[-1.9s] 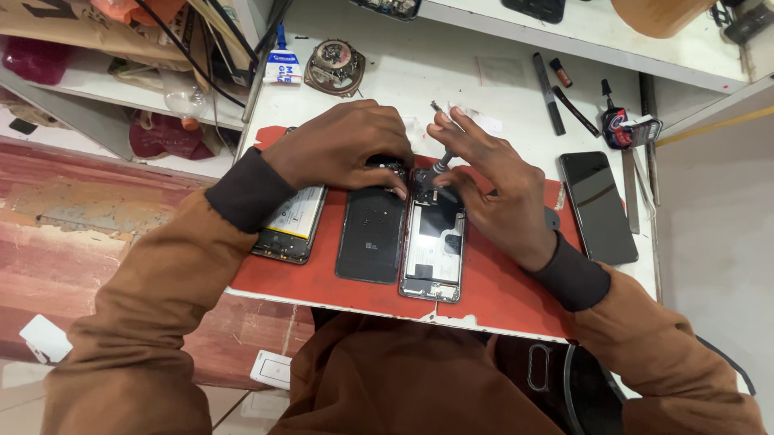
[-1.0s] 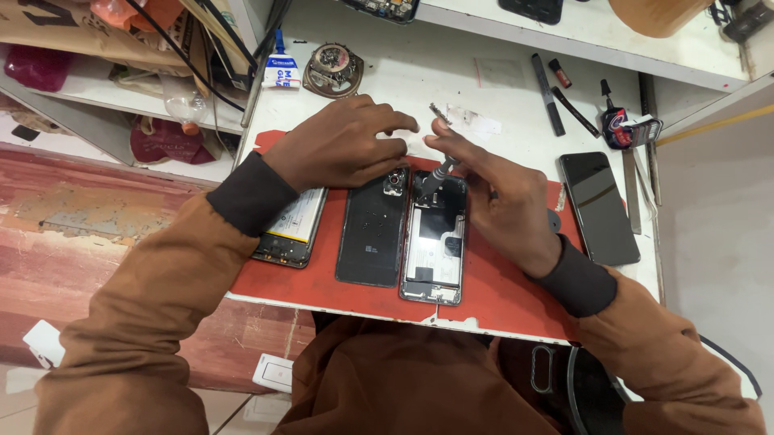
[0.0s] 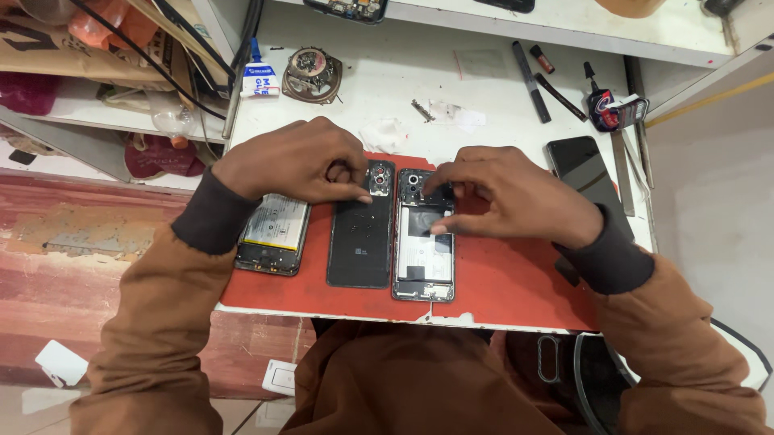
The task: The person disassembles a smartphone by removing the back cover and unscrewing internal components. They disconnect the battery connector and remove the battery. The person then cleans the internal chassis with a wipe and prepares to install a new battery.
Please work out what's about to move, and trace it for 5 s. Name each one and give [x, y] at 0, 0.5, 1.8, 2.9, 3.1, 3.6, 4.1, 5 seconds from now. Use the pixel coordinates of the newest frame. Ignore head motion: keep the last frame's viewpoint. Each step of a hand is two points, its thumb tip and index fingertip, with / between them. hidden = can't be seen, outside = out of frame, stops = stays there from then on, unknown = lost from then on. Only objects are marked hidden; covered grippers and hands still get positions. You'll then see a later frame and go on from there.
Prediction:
black plastic motherboard cover: [422, 190] [413, 190] [433, 177] [393, 113] [364, 83] [362, 143] [361, 177] [361, 178]
left hand: [367, 202]/[354, 185] [358, 222]/[344, 196] [431, 178]/[428, 163] [398, 104]/[397, 97] [361, 61]/[358, 49] [357, 180]/[341, 144] [355, 205]/[360, 190] [354, 198]/[348, 194]
right hand: [438, 236]/[431, 192] [429, 208]/[428, 190] [444, 226]/[449, 170] [440, 212]/[440, 159] [439, 214]/[439, 162] [436, 214]/[436, 161] [435, 215]/[435, 161] [443, 212]/[433, 160]

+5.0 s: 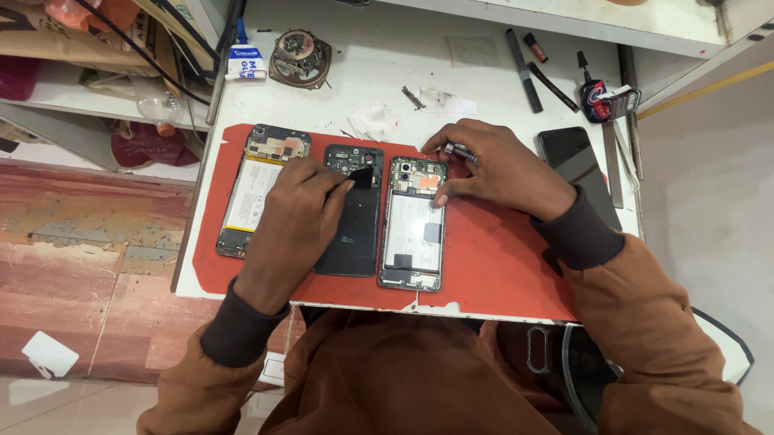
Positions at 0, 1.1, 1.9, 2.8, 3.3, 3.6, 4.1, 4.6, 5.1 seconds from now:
silver precision screwdriver: [457, 150] [456, 152] [456, 153] [461, 149] [456, 152] [456, 150] [458, 150] [458, 152] [470, 138]
left hand: [347, 186]/[341, 181] [367, 207]/[352, 166] [362, 195]/[363, 172] [330, 202]/[326, 194] [336, 214]/[330, 208] [343, 207]/[339, 195] [345, 223]/[344, 207] [345, 230]/[357, 212] [334, 242]/[347, 220]
right hand: [437, 203]/[428, 149] [434, 205]/[429, 151] [435, 204]/[428, 151] [442, 194]/[429, 150] [441, 163]/[434, 147] [440, 165]/[434, 148] [439, 167]/[433, 150] [440, 167]/[433, 149] [449, 145]/[443, 131]

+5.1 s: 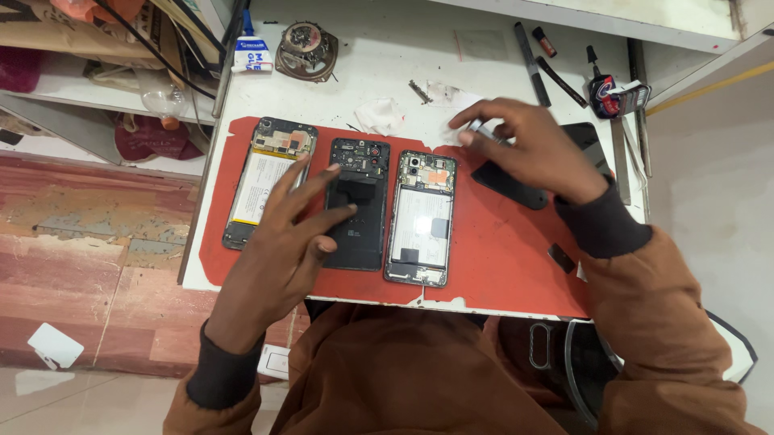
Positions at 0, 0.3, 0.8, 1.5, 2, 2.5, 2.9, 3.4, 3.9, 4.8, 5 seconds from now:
opened smartphone with white battery and copper patch: [421, 219] [421, 219] [421, 219] [421, 219] [421, 219] [425, 215] [433, 213] [446, 221] [438, 223] [400, 205] [395, 205]
silver precision screwdriver: [481, 129] [491, 114] [482, 123] [490, 182] [466, 186] stops
left hand: [339, 233]/[352, 212] [355, 222]/[354, 179] [361, 229]/[357, 200] [440, 307]/[447, 275] [449, 300]/[448, 273] [452, 299]/[457, 226] [463, 298]/[435, 193] [464, 298]/[416, 200] [441, 235]/[418, 179] [389, 198]/[348, 142] [382, 195]/[343, 142]
right hand: [457, 137]/[451, 123] [474, 122]/[474, 103] [463, 135]/[467, 112] [465, 145]/[473, 137] [459, 150]/[462, 134] [451, 138]/[449, 142] [464, 219]/[462, 142] [480, 218]/[478, 181] [474, 196]/[477, 192] [511, 234]/[497, 245] [560, 246]/[531, 256]

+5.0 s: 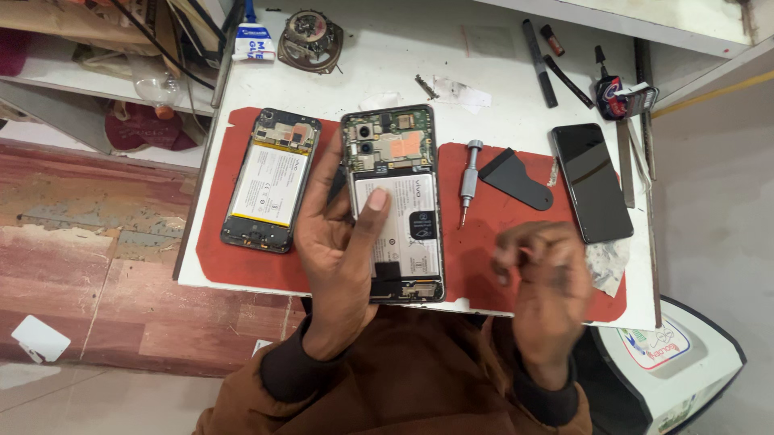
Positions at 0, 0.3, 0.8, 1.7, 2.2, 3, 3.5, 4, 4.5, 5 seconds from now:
opened smartphone with white battery and copper patch: [394, 205] [393, 206] [407, 215] [420, 220] [431, 224] [429, 230] [430, 230] [425, 235] [412, 241] [417, 232]
left hand: [382, 194]/[342, 139] [378, 196]/[347, 139] [395, 204]/[361, 137] [411, 219]/[384, 150] [433, 222]/[432, 204] [431, 216]/[443, 191] [411, 209]/[403, 196] [402, 210]/[409, 193] [387, 197]/[392, 183] [391, 211]/[383, 196]
right hand: [562, 249]/[531, 259] outside/[772, 324] [467, 224]/[462, 207] [445, 248]/[441, 219] [441, 259]/[451, 219] [430, 265]/[454, 220] [439, 264]/[454, 223] [433, 267]/[450, 227] [422, 269]/[435, 229] [432, 261]/[438, 226]

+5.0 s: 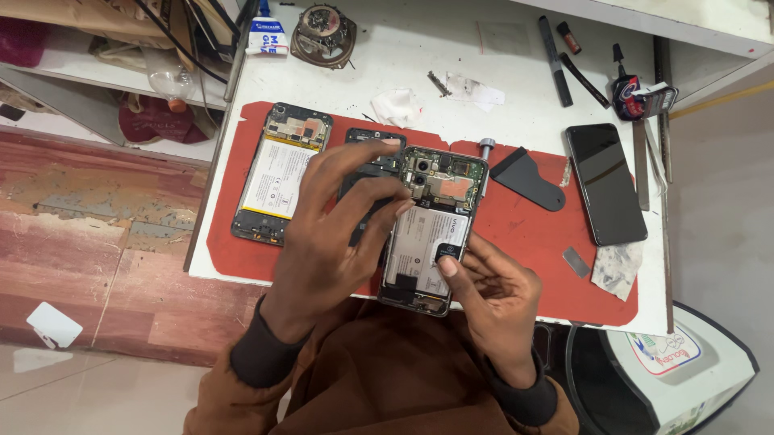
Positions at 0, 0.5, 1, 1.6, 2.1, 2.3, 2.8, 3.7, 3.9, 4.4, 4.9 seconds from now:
opened smartphone with white battery and copper patch: [431, 231] [440, 228] [439, 225] [444, 226] [446, 227] [447, 225] [441, 225] [495, 206] [490, 208] [484, 210] [478, 213]
small metal bracket: hidden hidden hidden [458, 214] [461, 221] [463, 220] [455, 216] hidden hidden [362, 193] [361, 194]
left hand: [407, 210]/[400, 193] [444, 193]/[436, 177] [456, 214]/[449, 193] [460, 229]/[449, 214] [459, 229]/[445, 210] [456, 223]/[440, 209] [447, 220]/[440, 206] [357, 197]/[357, 178] [356, 200]/[365, 178] [352, 204]/[358, 182] [342, 191]/[346, 176]
right hand: [446, 261]/[452, 225] [438, 268]/[459, 231] [430, 273]/[467, 242] [435, 269]/[457, 260] [436, 271]/[461, 250] [438, 270]/[466, 242] [437, 268]/[465, 238] [498, 239]/[513, 209] [492, 240]/[510, 211] [485, 244]/[505, 214] [487, 245]/[500, 216]

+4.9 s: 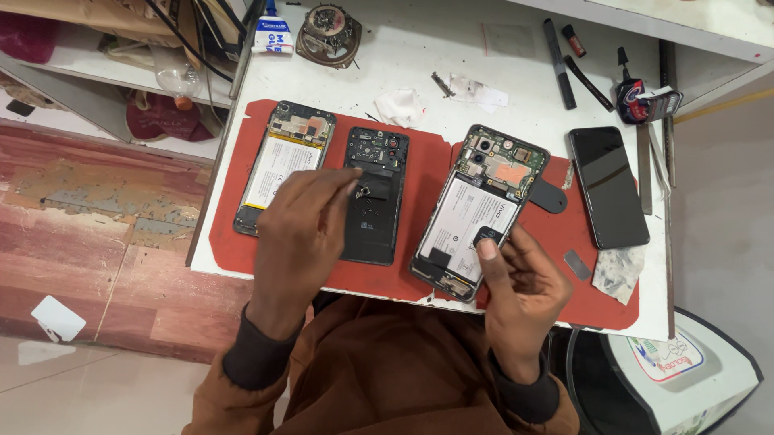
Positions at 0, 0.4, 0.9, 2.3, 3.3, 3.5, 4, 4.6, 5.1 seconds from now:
opened smartphone with white battery and copper patch: [480, 213] [476, 225] [471, 226] stops
left hand: [345, 188]/[349, 174] [433, 218]/[416, 158] [449, 236]/[455, 207] [446, 235]/[454, 194] [444, 235]/[430, 183] [444, 234]/[430, 183] [447, 234]/[445, 193] [447, 228]/[442, 197] [447, 235]/[455, 206]
right hand: [489, 245]/[502, 216] [502, 250]/[503, 218] [499, 246]/[500, 216] [487, 235]/[484, 211] [498, 233]/[487, 210] [498, 233]/[488, 208] [500, 241]/[497, 211] stops

